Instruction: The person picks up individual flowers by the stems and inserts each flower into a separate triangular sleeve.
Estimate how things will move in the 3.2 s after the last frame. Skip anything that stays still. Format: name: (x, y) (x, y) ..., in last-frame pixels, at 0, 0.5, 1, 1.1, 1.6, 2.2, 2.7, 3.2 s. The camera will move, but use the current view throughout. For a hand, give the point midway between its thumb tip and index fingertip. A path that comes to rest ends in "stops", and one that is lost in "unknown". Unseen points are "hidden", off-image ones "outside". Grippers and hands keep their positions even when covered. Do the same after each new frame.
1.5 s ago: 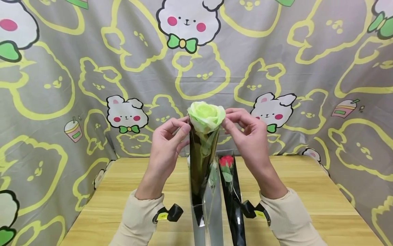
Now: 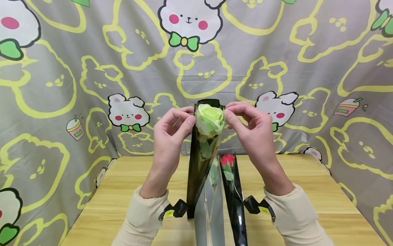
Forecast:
light green rose: (208, 127) (197, 124) (205, 122) (203, 124) (207, 121) (204, 125) (251, 129) (256, 145)
black triangular flower sleeve: (201, 159) (197, 156) (212, 148) (208, 149) (207, 147) (211, 148) (254, 166) (259, 182)
left hand: (192, 120) (180, 112) (182, 113) (183, 112) (184, 106) (186, 109) (191, 163) (187, 180)
right hand: (227, 114) (216, 137) (223, 129) (224, 127) (226, 127) (226, 126) (267, 129) (267, 147)

